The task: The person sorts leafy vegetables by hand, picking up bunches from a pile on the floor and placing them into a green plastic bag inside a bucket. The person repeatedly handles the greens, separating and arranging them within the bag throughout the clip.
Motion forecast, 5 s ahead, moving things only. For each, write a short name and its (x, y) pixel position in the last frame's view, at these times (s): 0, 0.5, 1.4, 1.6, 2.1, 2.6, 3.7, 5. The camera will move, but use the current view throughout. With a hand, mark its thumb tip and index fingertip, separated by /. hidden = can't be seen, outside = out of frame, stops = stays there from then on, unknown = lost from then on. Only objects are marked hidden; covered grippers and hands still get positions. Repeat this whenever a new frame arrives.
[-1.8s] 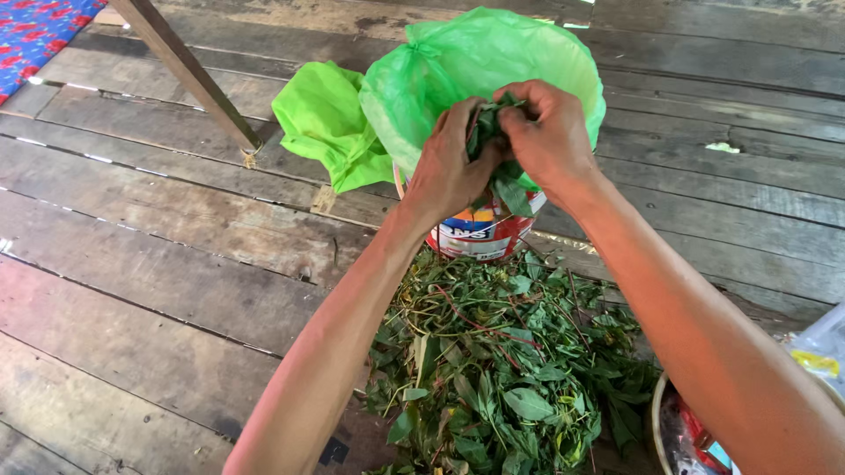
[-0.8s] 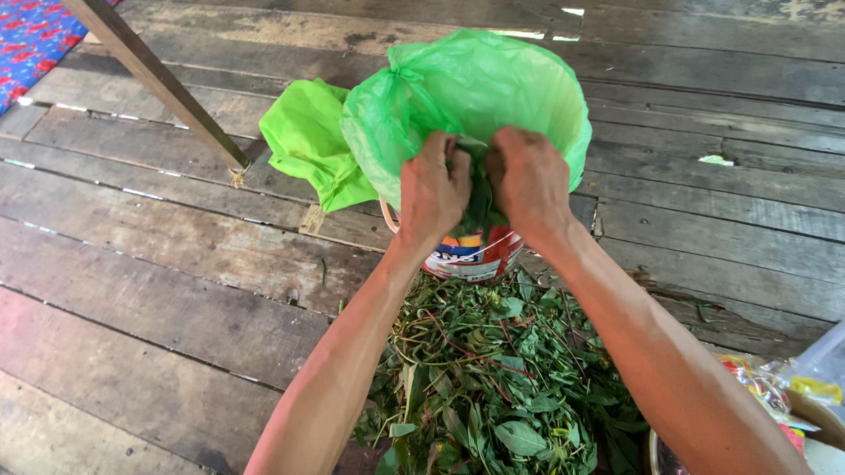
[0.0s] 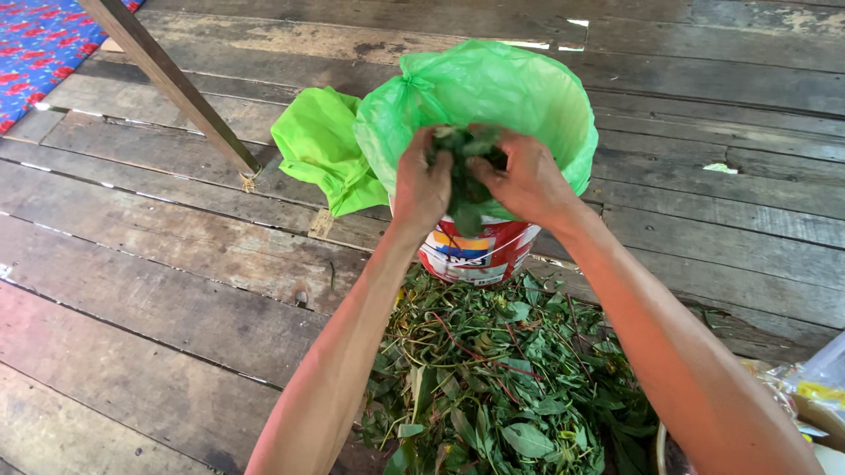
bunch of leafy greens: (465, 169) (486, 168) (474, 171) (465, 179) (467, 174) (466, 177) (476, 173) (469, 185)
left hand: (445, 152)/(449, 125) (471, 167)/(473, 141) (464, 149)/(463, 152) (449, 137)/(460, 124) (462, 160)/(457, 133) (438, 136)/(439, 127) (471, 167)/(474, 154) (452, 182)/(462, 159)
right hand: (474, 165)/(471, 142) (497, 172)/(503, 147) (490, 157)/(481, 135) (492, 175)/(481, 155) (488, 165)/(471, 126) (504, 167)/(499, 144) (489, 169)/(488, 156) (484, 184)/(481, 175)

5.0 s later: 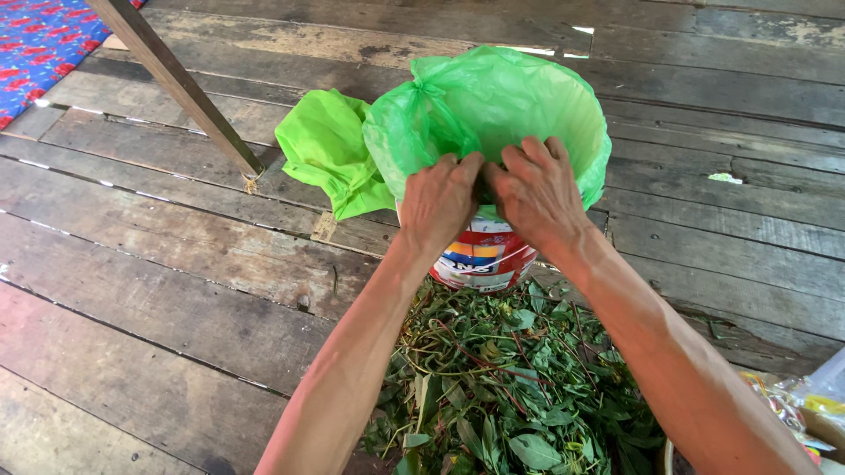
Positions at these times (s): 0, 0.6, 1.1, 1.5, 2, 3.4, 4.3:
bunch of leafy greens: (482, 189) (486, 164) (486, 183) (486, 173) (480, 184) (457, 186) (471, 195)
left hand: (465, 185)/(475, 162) (477, 145)/(474, 122) (482, 174)/(491, 149) (464, 151)/(470, 140) (480, 171)/(474, 178) (456, 158)/(454, 148) (466, 187)/(455, 188)
right hand: (497, 188)/(494, 178) (510, 165)/(508, 116) (495, 180)/(491, 160) (517, 172)/(516, 154) (488, 179)/(478, 151) (467, 179)/(466, 161) (481, 191)/(483, 178)

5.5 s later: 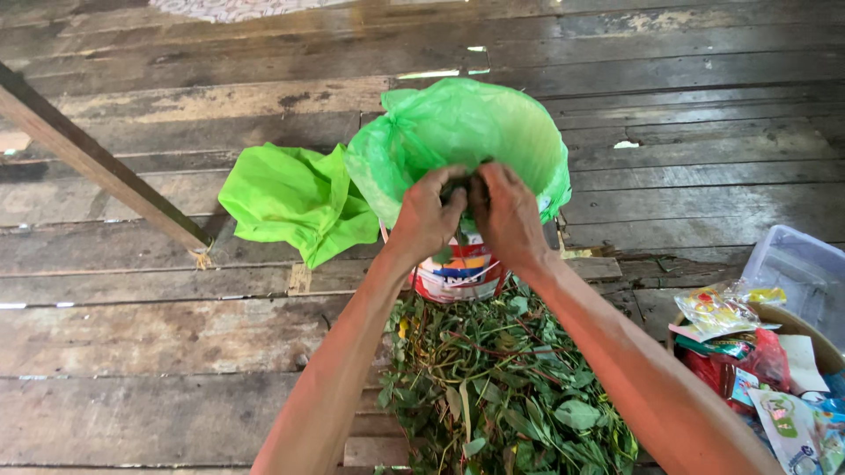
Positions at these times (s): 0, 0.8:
left hand: (463, 188)/(464, 164) (437, 168)/(446, 156)
right hand: (474, 185)/(479, 178) (491, 182)/(497, 171)

